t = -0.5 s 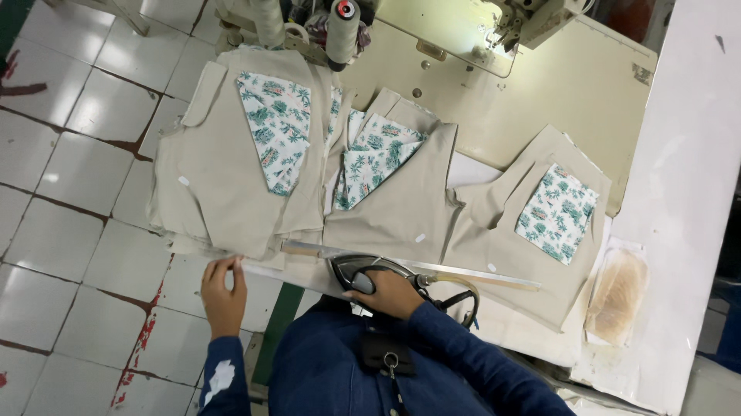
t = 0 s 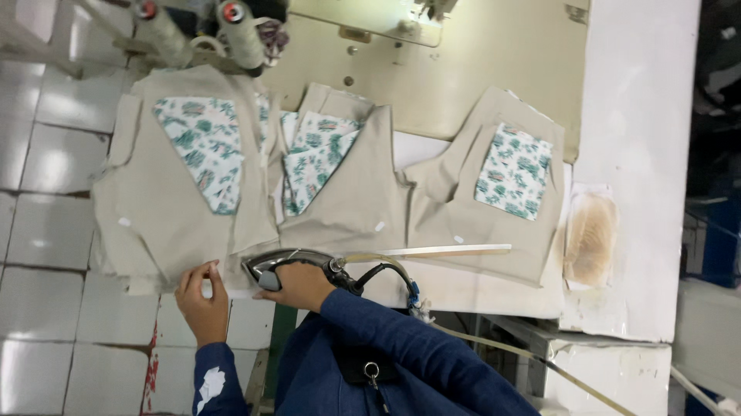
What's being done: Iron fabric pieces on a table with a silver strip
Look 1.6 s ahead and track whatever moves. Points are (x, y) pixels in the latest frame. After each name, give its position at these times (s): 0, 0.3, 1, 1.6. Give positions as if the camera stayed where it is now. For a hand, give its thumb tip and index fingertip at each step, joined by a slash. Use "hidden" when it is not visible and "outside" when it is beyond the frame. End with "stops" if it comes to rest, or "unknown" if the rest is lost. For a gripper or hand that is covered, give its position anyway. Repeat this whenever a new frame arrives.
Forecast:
steam iron with black handle: (289, 270) (452, 280) (609, 262) (611, 248)
long silver metal strip: (376, 253) (380, 256) (420, 285) (412, 293)
left hand: (215, 268)/(219, 264) (368, 239)/(373, 235) (441, 293)/(440, 274) (439, 256)/(445, 229)
right hand: (254, 298)/(280, 285) (427, 278)/(430, 271) (628, 232)/(618, 256) (450, 245)/(448, 240)

